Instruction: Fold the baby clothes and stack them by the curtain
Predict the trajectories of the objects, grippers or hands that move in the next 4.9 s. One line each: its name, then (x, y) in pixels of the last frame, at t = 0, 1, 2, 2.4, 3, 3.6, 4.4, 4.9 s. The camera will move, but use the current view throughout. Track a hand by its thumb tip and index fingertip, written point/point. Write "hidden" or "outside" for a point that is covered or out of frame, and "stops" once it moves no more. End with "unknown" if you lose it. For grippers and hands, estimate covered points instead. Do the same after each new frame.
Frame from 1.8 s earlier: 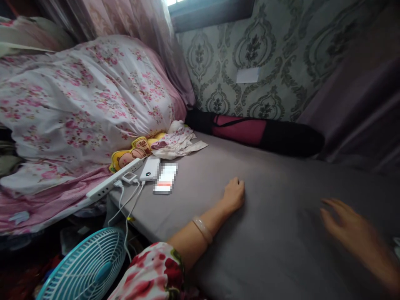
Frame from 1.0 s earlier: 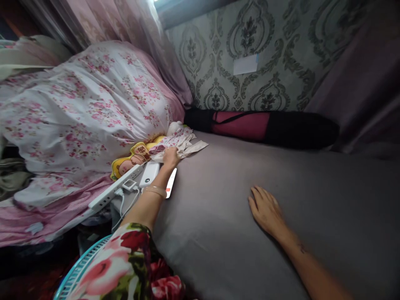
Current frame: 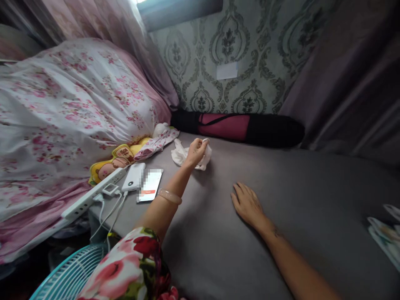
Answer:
white patterned long-sleeve baby shirt: (191, 157) (245, 167) (251, 194) (250, 193) (251, 194) (256, 196) (254, 150) (261, 156)
left hand: (207, 141)/(205, 145) (238, 146)/(234, 139) (231, 165)/(223, 171) (230, 168)/(225, 173) (224, 170)/(227, 172) (237, 172)/(229, 176) (220, 112)/(219, 113) (223, 120)/(220, 121)
right hand: (234, 195)/(233, 186) (260, 178)/(256, 179) (275, 184)/(269, 185) (275, 178)/(270, 180) (270, 177)/(267, 179) (277, 179)/(274, 181) (330, 124)/(321, 124) (317, 125)/(317, 125)

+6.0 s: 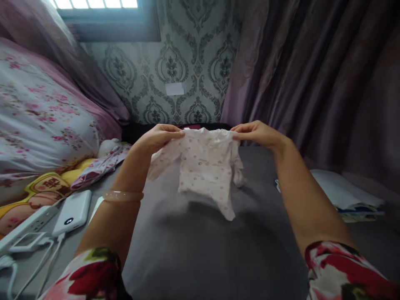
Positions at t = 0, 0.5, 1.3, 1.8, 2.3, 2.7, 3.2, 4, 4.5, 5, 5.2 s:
white patterned long-sleeve baby shirt: (205, 165) (206, 155) (208, 152) (209, 174) (208, 209) (206, 201) (202, 194) (202, 194) (203, 190) (199, 188) (202, 185)
left hand: (185, 133)/(181, 136) (187, 133)/(184, 135) (179, 130)/(179, 127) (150, 140)/(152, 135) (182, 170)/(181, 171) (182, 166)/(181, 167) (182, 162)/(181, 163) (188, 160)/(187, 161) (193, 162)/(193, 158) (220, 170)/(221, 167) (221, 171)/(221, 167)
right hand: (232, 134)/(233, 136) (232, 133)/(234, 136) (239, 131)/(239, 128) (264, 134)/(258, 130) (221, 168)/(222, 168) (217, 166)/(219, 167) (215, 162)/(216, 163) (209, 160)/(210, 160) (227, 163)/(228, 166) (233, 181)/(236, 178) (244, 169)/(239, 165)

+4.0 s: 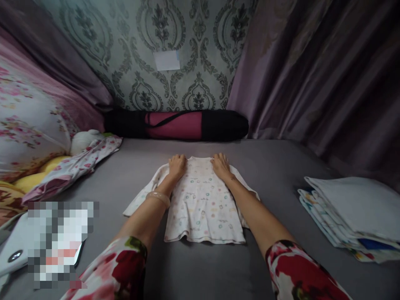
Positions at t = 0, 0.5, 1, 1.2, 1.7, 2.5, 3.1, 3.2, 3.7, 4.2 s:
left hand: (185, 160)/(184, 160) (191, 163)/(191, 157) (226, 174)/(227, 169) (227, 175)/(226, 168) (228, 176)/(227, 168) (228, 176)/(227, 168) (229, 176)/(230, 168) stops
right hand: (212, 160)/(212, 158) (235, 165)/(236, 168) (242, 190)/(245, 184) (259, 177)/(251, 171) (258, 178)/(253, 180) (272, 174)/(273, 176) (287, 186)/(276, 180) (286, 188)/(276, 184) (258, 177)/(253, 172) (236, 180)/(238, 171)

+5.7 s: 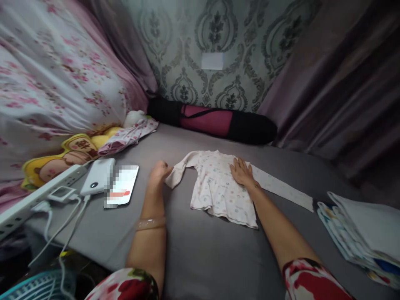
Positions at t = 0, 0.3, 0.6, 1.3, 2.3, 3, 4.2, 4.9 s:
left hand: (172, 167)/(168, 168) (172, 176)/(169, 174) (171, 175)/(169, 174) (159, 146)/(159, 145) (202, 153)/(201, 151) (177, 157)/(175, 152) (189, 185)/(183, 189) (195, 194)/(187, 196)
right hand: (232, 165)/(235, 159) (226, 162)/(227, 155) (202, 158)/(201, 153) (198, 157)/(201, 152) (198, 162)/(201, 152) (199, 158)/(201, 151) (257, 194)/(255, 201) (253, 211)/(255, 215)

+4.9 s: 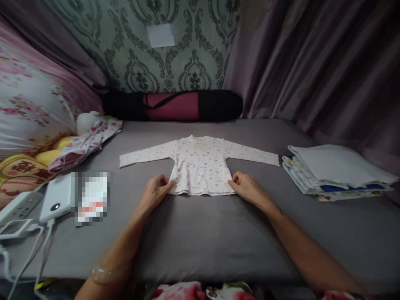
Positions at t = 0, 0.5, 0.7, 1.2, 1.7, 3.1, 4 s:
left hand: (174, 182)/(168, 186) (168, 181)/(164, 182) (167, 167)/(165, 172) (175, 157)/(172, 160) (171, 155)/(171, 156) (190, 178)/(189, 165) (234, 182)/(228, 169)
right hand: (231, 181)/(234, 184) (232, 181)/(236, 184) (233, 164)/(234, 167) (231, 156)/(227, 156) (234, 155)/(229, 155) (208, 182)/(207, 169) (235, 155)/(229, 154)

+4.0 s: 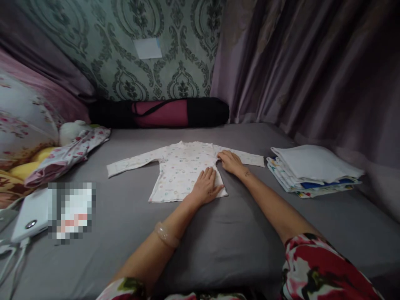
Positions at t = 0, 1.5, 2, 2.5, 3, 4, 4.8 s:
left hand: (223, 185)/(217, 172) (191, 187)/(193, 179) (185, 182)/(176, 172) (171, 181)/(173, 177) (176, 182)/(178, 178) (190, 183)/(190, 177) (211, 155)/(214, 149)
right hand: (223, 159)/(217, 158) (186, 151)/(189, 144) (174, 151)/(178, 144) (179, 165)/(180, 157) (184, 181)/(184, 169) (250, 153)/(252, 150) (236, 130)/(240, 128)

